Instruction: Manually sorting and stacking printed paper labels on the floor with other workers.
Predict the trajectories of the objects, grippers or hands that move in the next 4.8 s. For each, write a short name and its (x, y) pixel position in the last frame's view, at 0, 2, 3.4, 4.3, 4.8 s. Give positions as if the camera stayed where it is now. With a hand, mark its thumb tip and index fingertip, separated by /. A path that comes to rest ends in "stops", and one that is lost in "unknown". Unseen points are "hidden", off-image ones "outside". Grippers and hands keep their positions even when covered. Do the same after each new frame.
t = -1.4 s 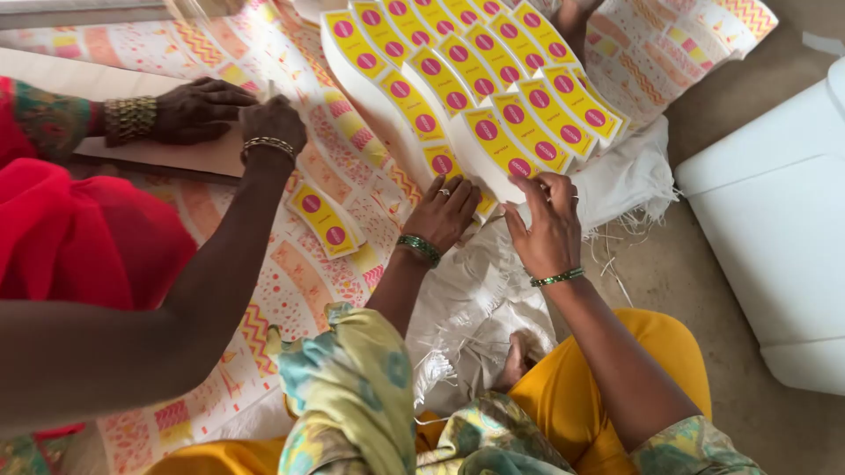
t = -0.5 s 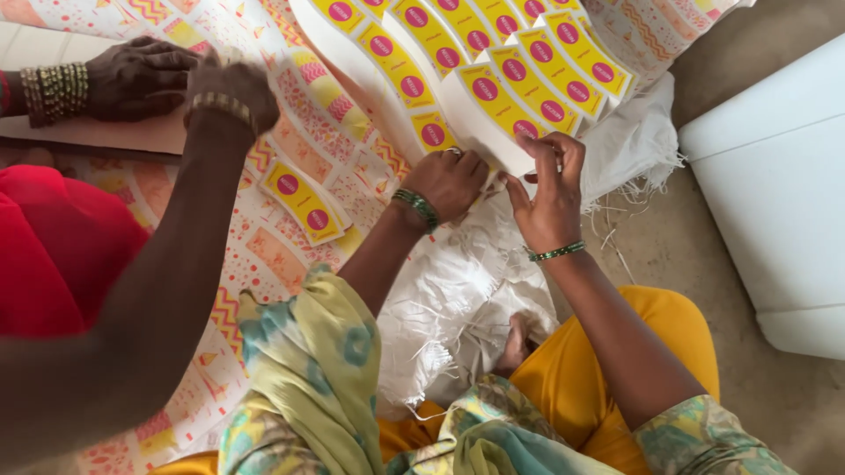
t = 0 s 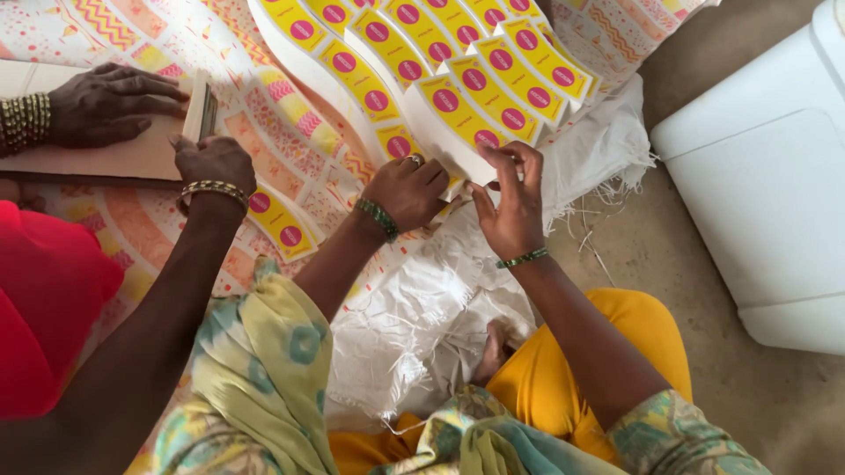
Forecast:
thin stack of yellow labels: (277, 220) (277, 220) (321, 267) (325, 262) (325, 270)
right hand: (471, 186)/(482, 145) (437, 349)/(412, 340) (343, 274)/(320, 259) (384, 293)/(376, 274) (441, 250)/(437, 242)

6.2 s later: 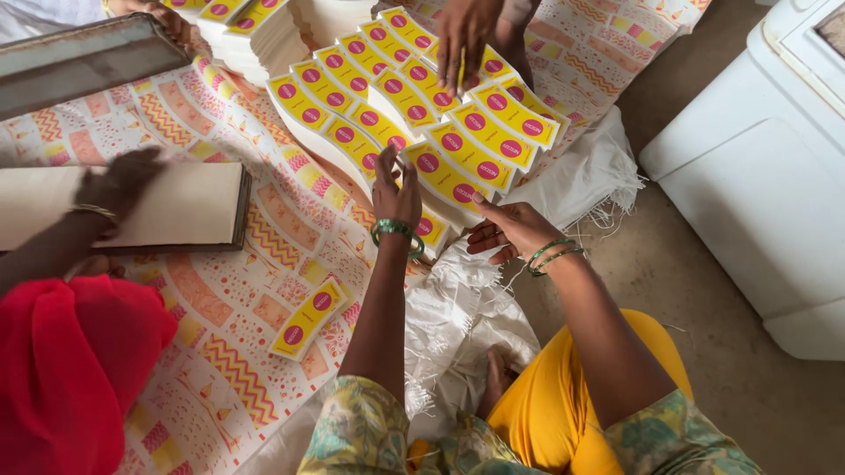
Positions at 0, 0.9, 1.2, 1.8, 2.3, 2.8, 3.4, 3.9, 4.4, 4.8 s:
four-wide block of yellow labels: (473, 150) (488, 149) (488, 156) (453, 224) (434, 223) (405, 200) (348, 358) (348, 353) (324, 350) (318, 350)
left hand: (412, 165)/(391, 146) (460, 162)/(456, 177) (448, 176)/(441, 180) (413, 246)/(409, 237) (409, 254)/(392, 221) (393, 226)/(366, 201) (357, 349)/(341, 338) (362, 347)/(348, 343) (335, 347)/(323, 340) (337, 349)/(286, 361)
right hand: (479, 199)/(475, 228) (490, 188)/(489, 218) (533, 168)/(498, 207) (531, 197)/(500, 217) (511, 220)/(506, 201) (465, 204)/(467, 174) (396, 306)/(399, 281) (401, 302)/(418, 276) (381, 315)/(390, 287) (382, 307)/(392, 268)

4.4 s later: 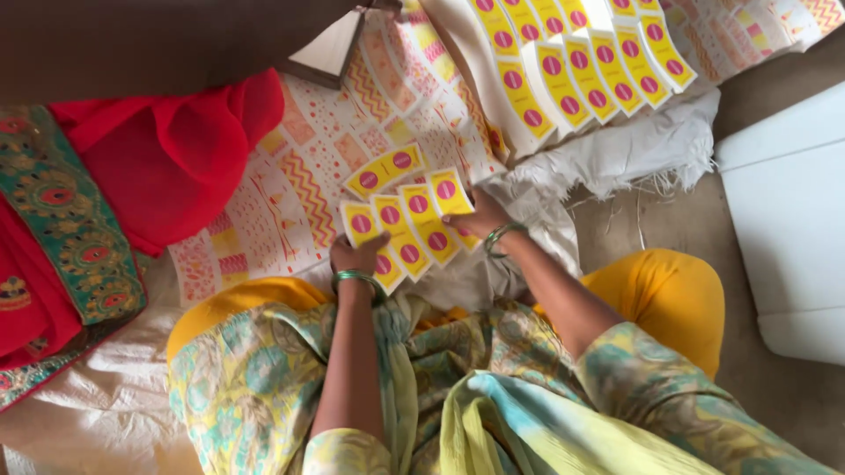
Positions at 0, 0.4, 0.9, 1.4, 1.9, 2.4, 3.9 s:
four-wide block of yellow labels: (409, 227) (401, 225) (409, 231) (401, 235) (407, 228) (408, 233) (432, 241)
left hand: (389, 239)/(374, 230) (386, 243)/(331, 237) (381, 234)/(350, 229) (396, 238)/(373, 227) (393, 237)/(369, 223) (400, 242)/(371, 228) (439, 218)/(418, 198)
right hand: (446, 224)/(455, 205) (446, 219)/(465, 187) (440, 211)/(457, 194) (431, 204)/(440, 196) (448, 210)/(458, 186) (436, 206)/(443, 196) (460, 218)/(455, 186)

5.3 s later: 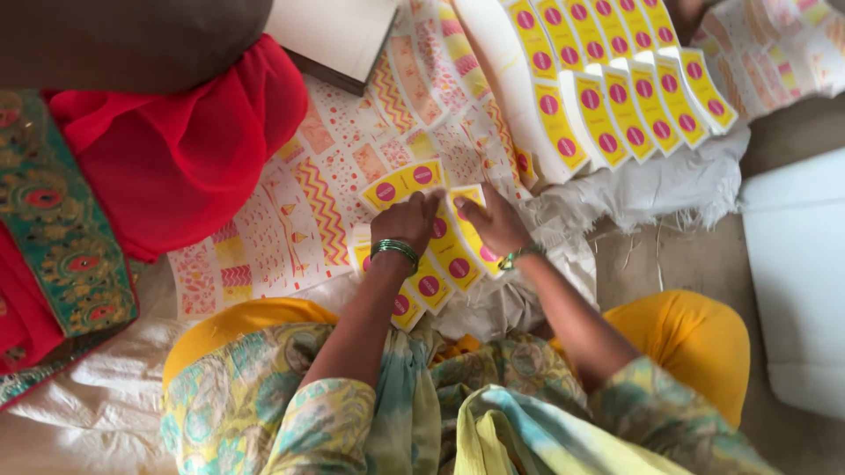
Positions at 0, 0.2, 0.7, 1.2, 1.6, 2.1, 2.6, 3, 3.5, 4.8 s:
four-wide block of yellow labels: (433, 257) (458, 251) (456, 257) (427, 259) (436, 260) (428, 265) (433, 256) (433, 239) (399, 256) (484, 310)
stack of yellow labels: (477, 230) (485, 231) (512, 224) (503, 230) (480, 222) (578, 145) (419, 177) (421, 149) (407, 136) (411, 145)
left hand: (440, 196)/(422, 211) (440, 189)/(424, 213) (426, 180)/(425, 204) (427, 183)/(426, 206) (433, 192)/(426, 212) (439, 192)/(426, 210) (449, 228)/(439, 228) (461, 236)/(445, 226) (469, 232)/(449, 208) (412, 263)/(401, 231)
right hand: (461, 202)/(469, 192) (462, 200)/(464, 207) (511, 185)/(513, 189) (528, 201)/(523, 207) (476, 239)/(478, 235) (577, 170)/(575, 162) (399, 168)/(410, 164) (407, 151)/(415, 147) (410, 118)/(413, 117) (442, 262)/(442, 234)

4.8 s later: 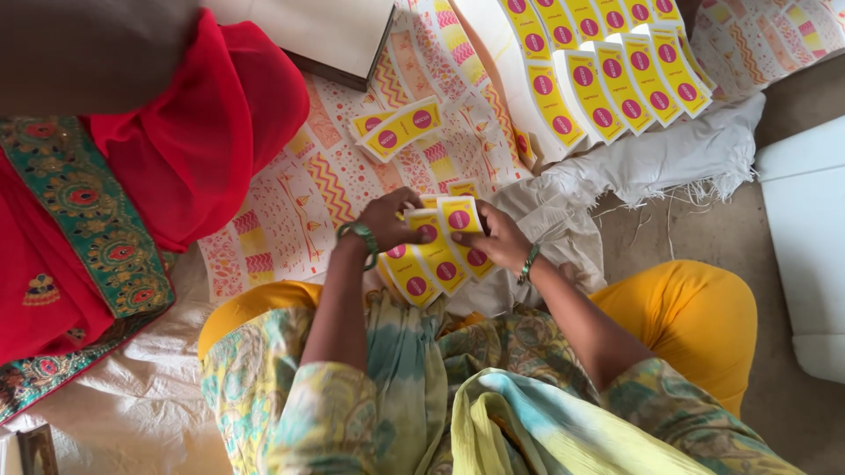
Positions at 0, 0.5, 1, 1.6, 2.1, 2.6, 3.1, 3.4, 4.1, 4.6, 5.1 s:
bundle of yellow label stacks: (433, 251) (471, 268) (481, 224) (428, 193) (428, 185) (381, 177) (361, 201) (422, 202) (435, 191) (449, 208) (438, 198)
loose yellow label: hidden hidden hidden hidden hidden (532, 123) (428, 130) (427, 122) stops
left hand: (428, 240)/(416, 211) (440, 282)/(433, 251) (448, 234)/(446, 202) (401, 181)/(391, 163) (395, 172)/(387, 153) (346, 172)/(325, 150) (323, 196)/(307, 179) (392, 197)/(379, 177) (445, 209)/(436, 201) (451, 212)/(438, 200) (444, 204)/(434, 199)
right hand: (455, 237)/(454, 212) (515, 283)/(520, 255) (517, 247)/(515, 207) (510, 150)/(463, 175) (507, 145)/(459, 152) (518, 150)/(519, 143) (443, 137)/(437, 150) (459, 194)/(444, 175) (467, 206)/(476, 171) (471, 192)/(483, 171) (470, 185)/(483, 160)

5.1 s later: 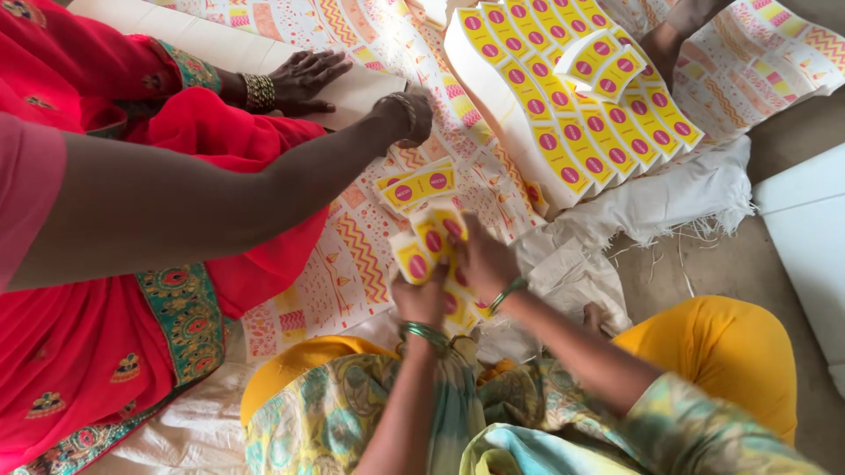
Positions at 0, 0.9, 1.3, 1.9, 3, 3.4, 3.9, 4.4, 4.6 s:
bundle of yellow label stacks: (436, 251) (425, 255) (355, 248) (396, 251) (479, 245) (487, 245) (473, 249) (470, 261) (461, 262)
stack of yellow labels: hidden (509, 215) (567, 163) (432, 186) stops
left hand: (441, 256)/(432, 252) (431, 251)/(416, 228) (358, 242)/(329, 232) (402, 245)/(382, 232) (476, 260)/(460, 242) (483, 255)/(469, 258) (473, 264)/(461, 253) (450, 246)/(453, 252) (440, 245)/(451, 244)
right hand: (464, 237)/(474, 213) (500, 215)/(488, 207) (565, 156)/(553, 155) (456, 198)/(452, 198) (486, 260)/(505, 231) (503, 225)/(504, 227) (483, 252)/(496, 235) (488, 234)/(484, 244) (485, 234)/(474, 243)

